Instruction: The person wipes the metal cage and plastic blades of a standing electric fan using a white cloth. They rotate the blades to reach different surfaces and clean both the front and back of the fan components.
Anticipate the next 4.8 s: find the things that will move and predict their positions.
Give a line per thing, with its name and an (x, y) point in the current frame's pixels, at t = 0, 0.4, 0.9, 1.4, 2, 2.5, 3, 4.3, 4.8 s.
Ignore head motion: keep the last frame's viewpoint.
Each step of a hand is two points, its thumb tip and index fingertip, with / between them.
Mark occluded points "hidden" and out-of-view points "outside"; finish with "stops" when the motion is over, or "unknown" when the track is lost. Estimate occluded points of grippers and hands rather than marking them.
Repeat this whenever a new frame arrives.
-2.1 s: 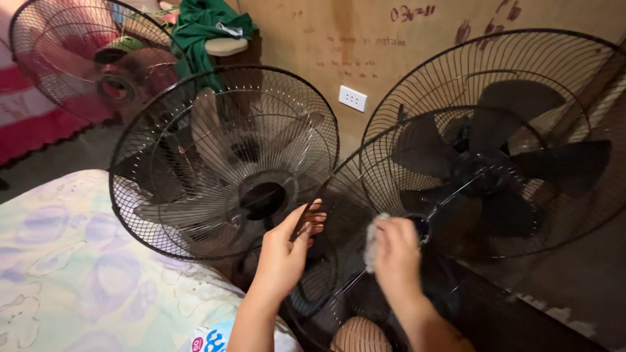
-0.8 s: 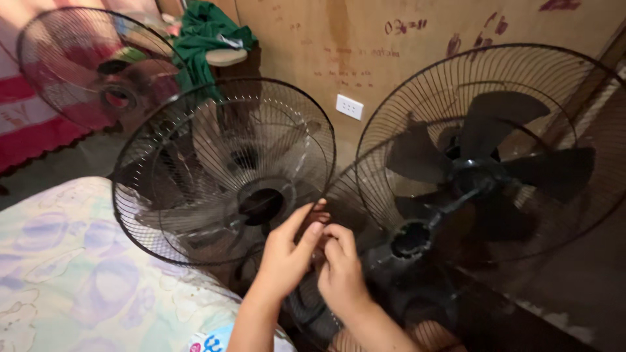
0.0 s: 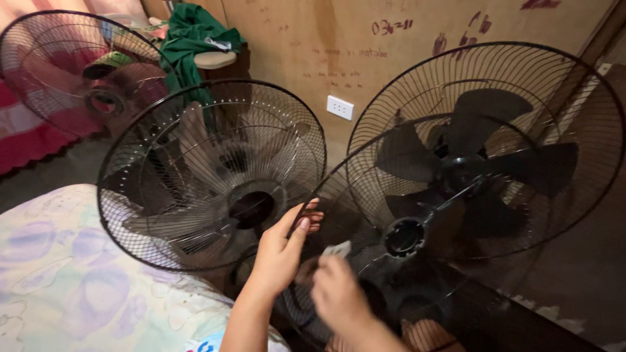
black wire fan front grille: (411, 238) (412, 234) (414, 240) (408, 238) (409, 236) (411, 244) (431, 235) (432, 224) (439, 226)
white cloth: (337, 252) (364, 223) (426, 212) (414, 239) (404, 252) (417, 148) (459, 131) (373, 237) (341, 262)
left hand: (307, 221)/(314, 202) (312, 220)/(320, 201) (307, 223)/(315, 205) (301, 223)/(310, 203) (302, 224)/(309, 203) (306, 235)/(310, 209) (304, 269)/(307, 269) (315, 255)/(316, 263) (320, 255)/(320, 265)
right hand: (313, 285)/(314, 281) (372, 234)/(375, 224) (441, 212)/(445, 202) (423, 244)/(424, 238) (419, 261)/(402, 244) (425, 149)/(414, 119) (470, 129)/(468, 100) (382, 247)/(381, 239) (345, 272)/(345, 265)

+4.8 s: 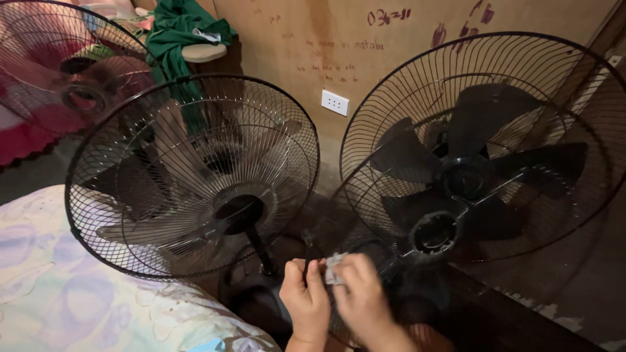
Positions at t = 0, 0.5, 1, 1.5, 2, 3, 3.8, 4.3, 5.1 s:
black wire fan front grille: (436, 230) (436, 226) (467, 189) (458, 207) (473, 192) (477, 177) (496, 169) (496, 180) (445, 171)
white cloth: (335, 268) (338, 267) (351, 247) (385, 250) (426, 226) (419, 270) (363, 297) (366, 312) (462, 302)
left hand: (312, 261)/(311, 272) (310, 262)/(312, 271) (300, 225)/(303, 240) (296, 239)/(299, 252) (291, 247)/(295, 257) (302, 241)/(307, 251) (307, 233)/(312, 242) (302, 235)/(307, 245) (297, 242)/(302, 253)
right hand: (339, 279)/(338, 271) (337, 284)/(336, 276) (355, 265)/(351, 251) (388, 269)/(382, 262) (441, 259)/(432, 246) (431, 291)/(420, 281) (376, 299)/(367, 290) (379, 318)/(370, 312) (469, 320)/(456, 304)

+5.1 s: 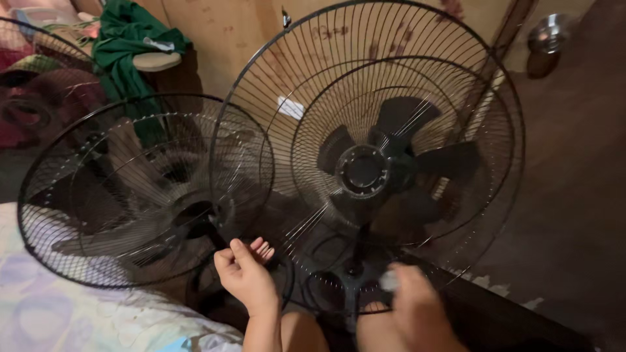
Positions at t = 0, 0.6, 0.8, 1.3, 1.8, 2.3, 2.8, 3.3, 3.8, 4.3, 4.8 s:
black wire fan front grille: (366, 166) (354, 183) (356, 187) (373, 195) (367, 196) (375, 210) (412, 204) (273, 266) (214, 275) (194, 280) (196, 277)
white cloth: (389, 281) (431, 210) (430, 218) (410, 191) (339, 282) (582, 199) (601, 202) (296, 287) (207, 205) (239, 258) (241, 253)
left hand: (236, 243)/(242, 253) (236, 248)/(241, 257) (242, 247)/(247, 255) (254, 243)/(260, 234) (243, 251)/(250, 242) (246, 263)/(258, 259) (281, 248)/(261, 237) (291, 210)/(272, 168) (148, 214)/(176, 198) (101, 235)/(141, 212) (90, 223)/(127, 201)
right hand: (396, 295)/(384, 283) (434, 228)/(437, 215) (427, 235)/(432, 225) (419, 200)/(422, 181) (349, 296)/(347, 288) (568, 207)/(579, 207) (549, 215)/(564, 200) (291, 312)/(291, 289) (220, 251)/(215, 227) (245, 268)/(232, 259) (253, 264)/(235, 254)

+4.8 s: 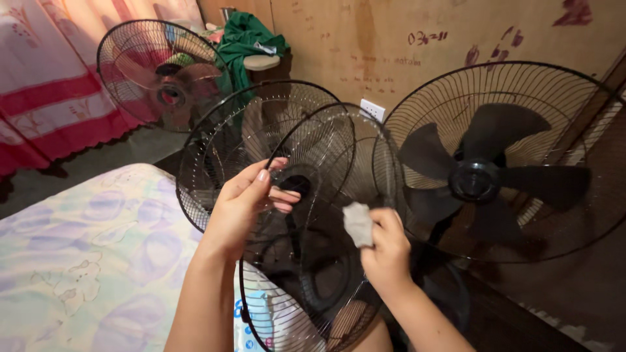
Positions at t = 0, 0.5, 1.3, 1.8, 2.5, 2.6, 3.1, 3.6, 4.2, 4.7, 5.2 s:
black wire fan front grille: (323, 233) (325, 225) (322, 229) (326, 228) (333, 226) (333, 226) (325, 228) (327, 229) (322, 226) (339, 216) (354, 221)
white cloth: (358, 224) (304, 164) (346, 197) (327, 109) (398, 160) (382, 110) (359, 207) (370, 99) (371, 176) (416, 128) (437, 185)
left hand: (265, 172)/(284, 163) (269, 167)/(264, 170) (243, 176)/(240, 199) (252, 167)/(246, 191) (243, 166)/(244, 187) (244, 165)/(243, 186) (236, 169)/(234, 191) (247, 174)/(244, 192) (316, 112)/(291, 123) (309, 125)/(286, 133) (330, 126)/(308, 132)
right hand: (365, 236)/(355, 222) (329, 188)/(316, 172) (356, 217)/(345, 202) (340, 138)/(338, 119) (411, 177)/(406, 168) (387, 140)/(387, 121) (368, 228)/(364, 223) (366, 131)/(368, 115) (369, 195)/(364, 178) (430, 152)/(429, 124) (407, 226)/(428, 198)

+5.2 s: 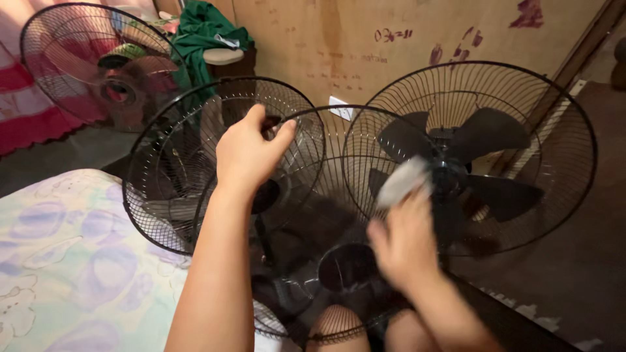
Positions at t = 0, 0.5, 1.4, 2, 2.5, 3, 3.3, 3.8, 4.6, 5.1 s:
black wire fan front grille: (323, 225) (344, 230) (339, 224) (342, 227) (336, 224) (333, 223) (335, 222) (338, 221) (399, 239) (411, 234)
white cloth: (404, 182) (478, 162) (437, 188) (461, 190) (483, 173) (475, 197) (419, 232) (430, 200) (472, 133) (548, 175)
left hand: (291, 125)/(268, 131) (320, 128)/(294, 133) (312, 120)/(289, 126) (314, 121)/(290, 126) (299, 123)/(276, 128) (292, 124)/(267, 131) (295, 123)/(274, 128) (314, 120)/(291, 122) (299, 166)/(284, 149) (274, 222)/(281, 237)
right hand: (377, 225)/(396, 196) (442, 196)/(466, 166) (427, 205)/(433, 199) (454, 198)/(463, 189) (481, 182)/(483, 173) (469, 197)/(476, 193) (420, 256)/(419, 249) (425, 225)/(419, 208) (476, 136)/(472, 134) (561, 162)/(546, 164)

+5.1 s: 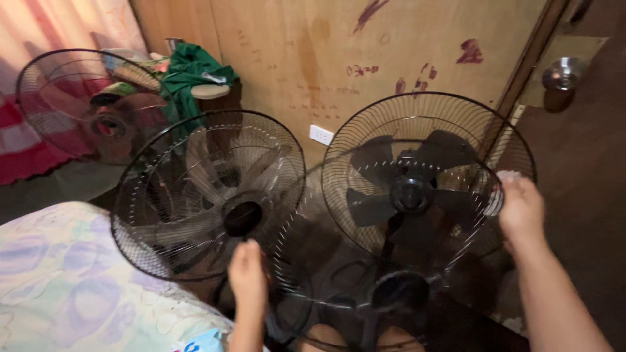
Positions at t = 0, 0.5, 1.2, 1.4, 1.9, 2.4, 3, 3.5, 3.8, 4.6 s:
black wire fan front grille: (381, 249) (374, 248) (381, 245) (370, 242) (381, 247) (383, 244) (383, 248) (383, 251) (379, 245) (367, 252)
white cloth: (501, 191) (447, 147) (446, 155) (415, 216) (404, 149) (398, 163) (394, 257) (360, 158) (383, 158) (366, 144)
left hand: (251, 243)/(259, 258) (288, 177)/(282, 201) (309, 167)/(304, 190) (300, 167)/(297, 189) (321, 164)/(313, 187) (333, 153)/(321, 176) (334, 157)/(321, 179) (327, 173)/(325, 172) (272, 216)/(281, 238) (299, 161)/(296, 190)
right hand: (510, 179)/(499, 180) (452, 163)/(459, 145) (407, 174)/(421, 141) (374, 250)/(392, 212) (402, 180)/(396, 167) (407, 186)/(407, 172) (394, 280)/(384, 262) (377, 161)/(374, 154) (385, 179)/(380, 165) (352, 191)/(352, 166)

